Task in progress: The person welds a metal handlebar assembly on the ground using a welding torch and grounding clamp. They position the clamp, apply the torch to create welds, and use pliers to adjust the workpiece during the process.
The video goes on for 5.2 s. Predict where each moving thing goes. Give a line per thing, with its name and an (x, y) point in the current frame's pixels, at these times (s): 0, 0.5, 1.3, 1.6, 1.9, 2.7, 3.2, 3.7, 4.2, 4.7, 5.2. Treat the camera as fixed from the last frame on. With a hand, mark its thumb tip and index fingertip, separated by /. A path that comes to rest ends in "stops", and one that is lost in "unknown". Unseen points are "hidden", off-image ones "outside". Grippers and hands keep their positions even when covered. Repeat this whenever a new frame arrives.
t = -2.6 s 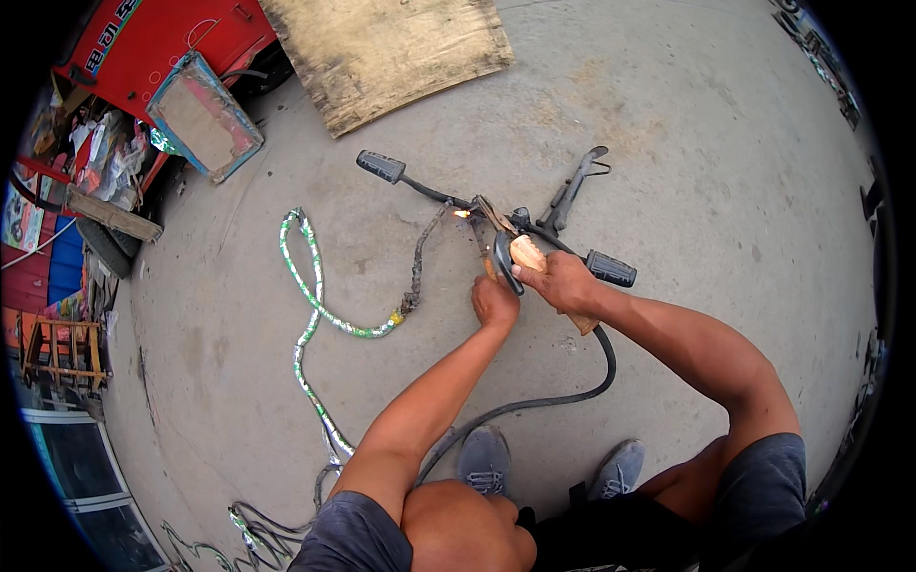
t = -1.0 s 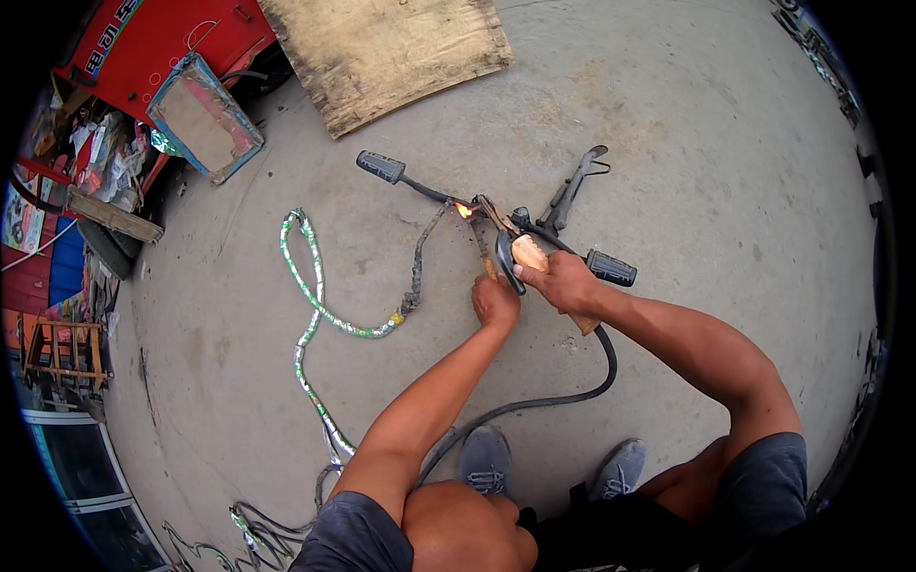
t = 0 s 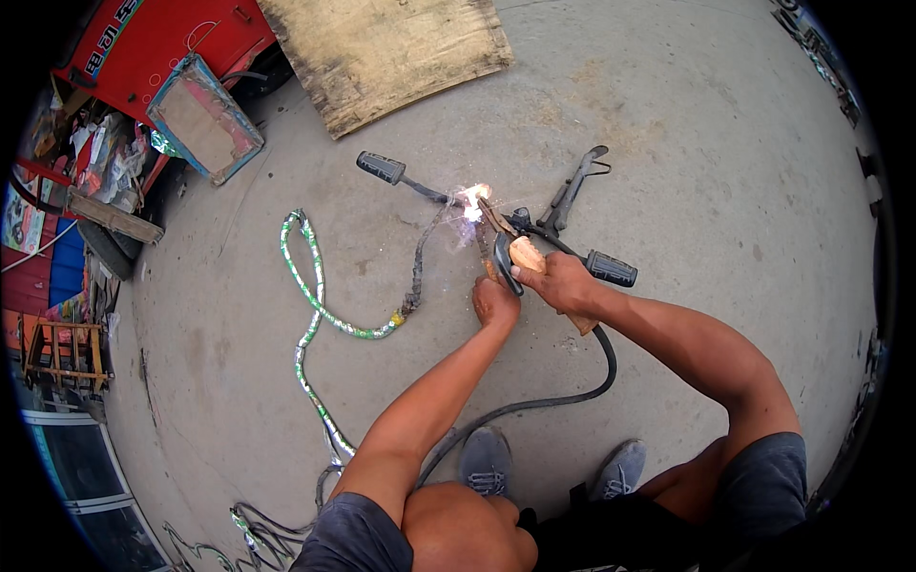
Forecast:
orange-handled pliers: (488, 263) (487, 263) (488, 263) (488, 264) (491, 267) (513, 302) (525, 319) (529, 324) stops
left hand: (505, 275)/(494, 283) (504, 275)/(493, 284) (504, 276)/(494, 285) (504, 276)/(494, 286) (506, 280)/(495, 289) (520, 315)/(509, 319) (529, 341)/(513, 337) (531, 355)/(511, 341) (536, 361)/(513, 344) (541, 362)/(513, 343) (543, 362)/(516, 344)

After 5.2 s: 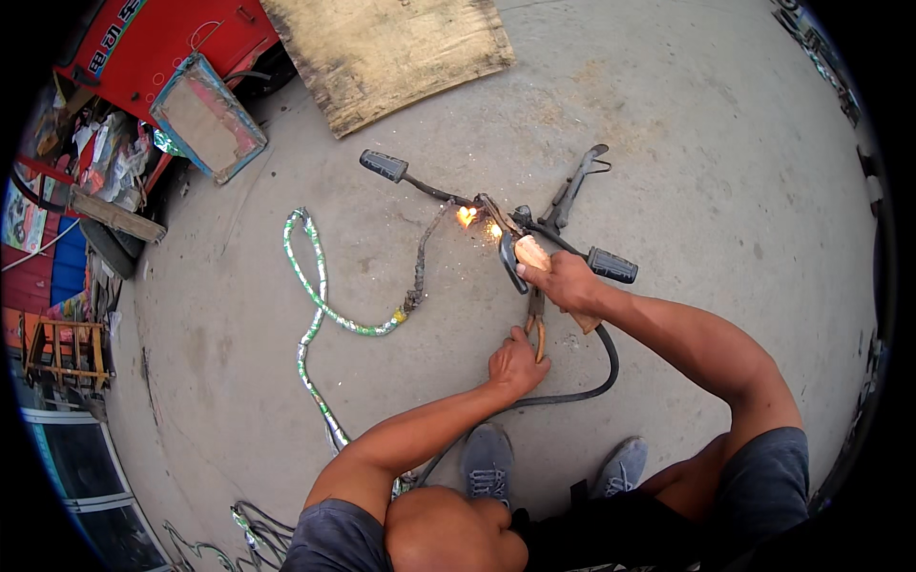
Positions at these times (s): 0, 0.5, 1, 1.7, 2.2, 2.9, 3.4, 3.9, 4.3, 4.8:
left hand: (545, 360)/(519, 342) (548, 360)/(525, 345) (557, 387)/(550, 384) (561, 396)/(553, 393) stops

